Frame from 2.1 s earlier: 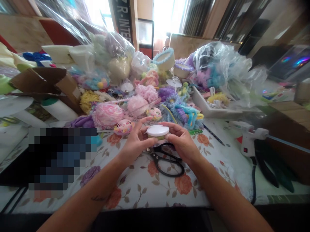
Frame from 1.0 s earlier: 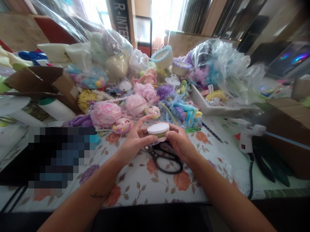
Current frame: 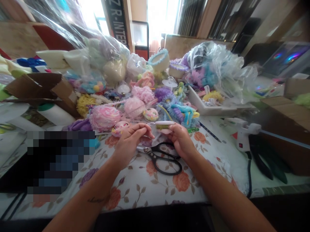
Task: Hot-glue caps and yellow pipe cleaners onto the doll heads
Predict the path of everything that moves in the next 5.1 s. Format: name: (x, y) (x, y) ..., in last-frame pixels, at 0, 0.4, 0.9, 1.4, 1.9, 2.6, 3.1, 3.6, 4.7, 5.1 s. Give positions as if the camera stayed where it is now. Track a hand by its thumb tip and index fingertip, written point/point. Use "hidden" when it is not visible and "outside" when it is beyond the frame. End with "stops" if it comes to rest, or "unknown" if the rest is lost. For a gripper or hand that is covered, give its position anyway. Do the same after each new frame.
doll head with white cap and yellow trim: (164, 128) (160, 130) (155, 134) (172, 122) (170, 123) (165, 127) stops
left hand: (148, 128)/(150, 131) (153, 133)/(146, 119) (159, 137)/(145, 115) (141, 127)/(139, 118) (136, 120)/(137, 129) (151, 135)/(148, 137) (152, 132)/(152, 126) (148, 130)/(144, 128) (150, 186)/(170, 172) (145, 130)/(143, 139)
right hand: (168, 126)/(166, 123) (162, 132)/(163, 123) (158, 137)/(160, 127) (174, 122)/(176, 118) (176, 121)/(175, 119) (170, 125)/(168, 122) stops

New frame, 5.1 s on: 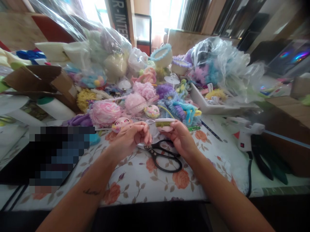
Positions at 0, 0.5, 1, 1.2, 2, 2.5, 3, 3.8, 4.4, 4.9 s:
doll head with white cap and yellow trim: (165, 124) (161, 126) (158, 129) (162, 127) (160, 127) (160, 127) (163, 125) (163, 128) (159, 129) (157, 130)
left hand: (146, 127)/(144, 135) (154, 130)/(152, 130) (148, 130)/(150, 132) (131, 123)/(136, 131) (154, 131)/(155, 129) (134, 120)/(138, 125) (143, 124)/(146, 124) (145, 123)/(149, 120) (157, 133)/(156, 120) (156, 134)/(152, 119)
right hand: (170, 123)/(169, 121) (167, 126)/(167, 120) (162, 129)/(163, 123) (167, 125)/(165, 122) (165, 125)/(165, 122) (165, 126)/(165, 123) (168, 125)/(168, 119) (168, 126)/(165, 124) (162, 131)/(163, 123) (161, 133)/(162, 123)

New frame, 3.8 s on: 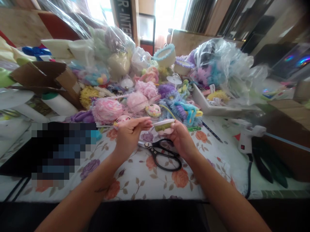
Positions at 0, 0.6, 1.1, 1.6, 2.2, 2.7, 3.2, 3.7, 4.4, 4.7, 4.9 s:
doll head with white cap and yellow trim: (164, 127) (160, 128) (159, 129) (159, 129) (159, 130) (159, 130) (162, 126) (163, 125) (162, 125) (164, 122) (173, 120)
left hand: (147, 121)/(151, 118) (158, 132)/(158, 119) (157, 132)/(154, 117) (158, 134)/(154, 116) (157, 134)/(154, 115) (158, 134)/(154, 115) (154, 127)/(152, 114) (146, 121)/(150, 129) (152, 127)/(154, 128) (136, 121)/(141, 128) (146, 121)/(150, 125)
right hand: (169, 125)/(166, 122) (163, 130)/(164, 122) (162, 131)/(163, 122) (161, 132)/(163, 122) (160, 133)/(164, 122) (161, 132)/(165, 123) (166, 126)/(168, 121) (167, 124)/(170, 120) (160, 127)/(169, 120) (167, 124)/(172, 119) (177, 117)/(180, 118)

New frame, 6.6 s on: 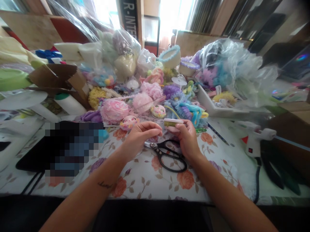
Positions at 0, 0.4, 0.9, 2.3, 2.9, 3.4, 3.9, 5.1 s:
doll head with white cap and yellow trim: (173, 124) (167, 128) (169, 129) (170, 125) (167, 125) stops
left hand: (160, 130)/(161, 130) (148, 119)/(146, 131) (167, 133)/(177, 124) (166, 127)/(174, 119) (166, 129)/(169, 119) (166, 127)/(170, 117) (162, 126)/(166, 119) (167, 130)/(173, 125)
right hand: (177, 123)/(179, 121) (167, 133)/(171, 121) (168, 133)/(168, 123) (172, 126)/(171, 123) (170, 127)/(170, 119) (171, 128)/(170, 118) (176, 126)/(171, 118) (172, 124)/(168, 121)

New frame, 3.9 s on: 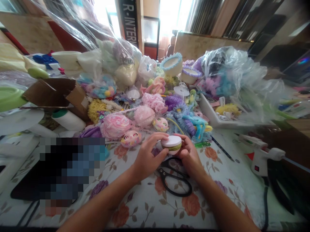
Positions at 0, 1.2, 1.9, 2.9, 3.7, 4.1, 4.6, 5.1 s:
doll head with white cap and yellow trim: (171, 144) (172, 146) (169, 155) (170, 159) (186, 140) (178, 139) (155, 132) (145, 127)
black-handled scissors: (171, 176) (171, 176) (171, 176) (171, 176) (171, 176) (171, 176) (171, 176) (178, 162)
left hand: (166, 148)/(170, 141) (172, 155)/(178, 150) (152, 136)/(157, 143) (169, 141)/(170, 149) (138, 130)/(140, 137) (161, 140)/(162, 133) (153, 131)/(151, 121) (139, 123)/(137, 122)
right hand: (181, 150)/(175, 135) (177, 148)/(171, 140) (180, 145)/(173, 154) (177, 143)/(168, 156) (202, 128)/(186, 139) (181, 139)/(176, 135) (174, 150)/(171, 138) (188, 167)/(182, 160)

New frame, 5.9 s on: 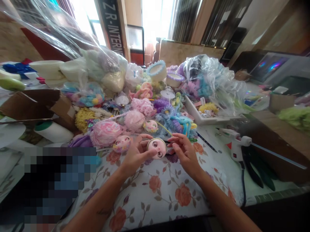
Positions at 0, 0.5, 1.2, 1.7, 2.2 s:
doll head with white cap and yellow trim: (156, 148) (158, 155) (169, 146) (163, 152) (150, 159)
left hand: (159, 149)/(153, 140) (160, 157)/(153, 150) (141, 135)/(144, 143) (162, 156)/(163, 142) (155, 152)/(156, 155)
right hand: (174, 143)/(172, 136) (160, 163)/(159, 145) (173, 146)/(169, 139) (160, 161)/(168, 146) (161, 158)/(160, 145)

